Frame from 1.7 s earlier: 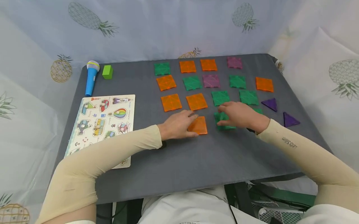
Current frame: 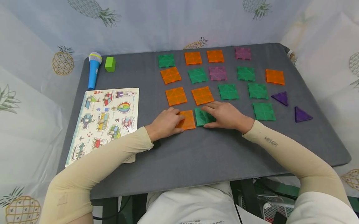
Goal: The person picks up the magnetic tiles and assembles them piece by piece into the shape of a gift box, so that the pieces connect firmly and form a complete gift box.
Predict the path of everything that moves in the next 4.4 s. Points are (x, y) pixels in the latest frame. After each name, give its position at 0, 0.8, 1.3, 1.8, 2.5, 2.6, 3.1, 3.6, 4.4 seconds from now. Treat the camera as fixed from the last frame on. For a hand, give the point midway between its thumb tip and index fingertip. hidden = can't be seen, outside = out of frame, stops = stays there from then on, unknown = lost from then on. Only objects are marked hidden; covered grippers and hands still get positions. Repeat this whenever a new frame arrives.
orange square magnetic tile: (176, 96) (176, 96) (178, 96) (180, 99) (184, 102) (185, 102) (187, 101) (189, 99) (190, 98)
left hand: (184, 125) (183, 111) (177, 98) (178, 104) (184, 108) (184, 109) (185, 109) (185, 109) (176, 77)
right hand: (203, 119) (202, 110) (202, 96) (201, 97) (200, 102) (200, 103) (200, 103) (200, 103) (224, 92)

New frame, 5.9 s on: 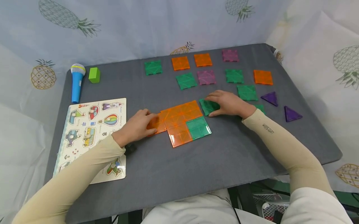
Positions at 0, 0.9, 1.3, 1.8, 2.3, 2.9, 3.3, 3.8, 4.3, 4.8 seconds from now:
orange square magnetic tile: (156, 124) (160, 116) (158, 114) stops
green square magnetic tile: (260, 108) (260, 108) (260, 108) (260, 108) (255, 114) (230, 122) (214, 123) stops
green square magnetic tile: (247, 93) (247, 93) (247, 93) (247, 93) (247, 93) (247, 93) (247, 93) (247, 93) (245, 92) (195, 106)
left hand: (158, 125) (165, 116) (165, 114) (165, 111) (160, 111) (155, 112) (155, 112) (156, 112) (156, 112) (155, 107)
right hand: (207, 108) (205, 109) (204, 108) (221, 103) (248, 116) (225, 122) (209, 124) (220, 107) (245, 93) (196, 112)

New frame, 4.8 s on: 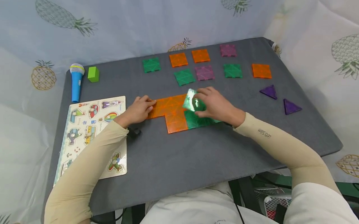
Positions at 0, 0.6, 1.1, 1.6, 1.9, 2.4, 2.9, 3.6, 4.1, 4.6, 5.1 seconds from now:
green square magnetic tile: (194, 101) (154, 129) (158, 126) stops
green square magnetic tile: (185, 77) (185, 77) (185, 77) (183, 77) (172, 83) (168, 89) stops
purple square magnetic tile: (205, 73) (205, 73) (205, 73) (205, 73) (205, 73) (205, 73) (205, 73) (195, 76) (176, 123) (178, 141) (181, 140)
left hand: (154, 104) (155, 104) (156, 107) stops
right hand: (195, 107) (155, 132) (166, 105) (184, 78) (172, 82) (167, 89) (178, 75) (195, 74) (175, 126) (176, 146) (223, 66)

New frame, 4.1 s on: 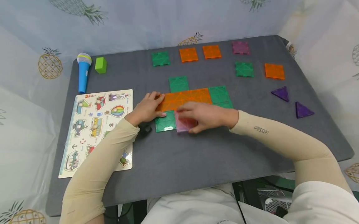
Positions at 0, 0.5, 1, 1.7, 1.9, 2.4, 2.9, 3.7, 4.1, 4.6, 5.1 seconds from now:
purple square magnetic tile: (185, 121) (185, 139) (189, 137) stops
green square magnetic tile: (244, 69) (244, 69) (243, 64) (199, 77) (194, 80) (196, 81) (199, 80) stops
orange square magnetic tile: (211, 52) (211, 52) (211, 52) (211, 52) (211, 52) (211, 52) (215, 53) (231, 68) (229, 68) (230, 70) (212, 133)
right hand: (183, 124) (183, 144) (235, 64) (199, 64) (192, 68) (195, 66) (210, 59) (239, 72) (230, 66) (230, 69) (210, 136)

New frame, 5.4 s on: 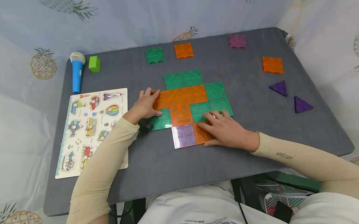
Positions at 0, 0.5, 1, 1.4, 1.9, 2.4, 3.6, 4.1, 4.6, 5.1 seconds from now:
orange square magnetic tile: (160, 100) (158, 100) (156, 97) (156, 97) (159, 92) (162, 91) stops
green square magnetic tile: (161, 120) (161, 119) (158, 115) (158, 115) (161, 112) (164, 112) (167, 112) stops
green square magnetic tile: (192, 78) (192, 78) (192, 78) (192, 78) (192, 78) (192, 78) (196, 68) (190, 77) stops
left hand: (160, 101) (155, 100) (145, 92) (142, 97) (152, 95) (166, 95) stops
right hand: (201, 138) (200, 134) (197, 130) (197, 129) (197, 129) (183, 87) (177, 75) (187, 81) (198, 73) (195, 74)

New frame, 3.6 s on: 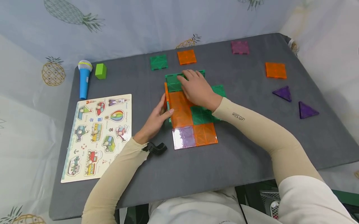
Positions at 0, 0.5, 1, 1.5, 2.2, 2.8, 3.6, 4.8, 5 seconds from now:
green square magnetic tile: (219, 91) (219, 91) (219, 91) (219, 91) (215, 95) (211, 91) stops
green square magnetic tile: (215, 118) (215, 118) (215, 118) (215, 118) (220, 113) (216, 109) (215, 106) stops
purple square magnetic tile: (184, 138) (184, 138) (184, 138) (184, 138) (184, 138) (184, 138) (183, 138) (184, 123) (184, 123)
green square magnetic tile: (197, 75) (192, 83) (197, 83) stops
right hand: (179, 81) (189, 86) (200, 79) (197, 80) (218, 91) (214, 86) (194, 149) (230, 73) (264, 60)

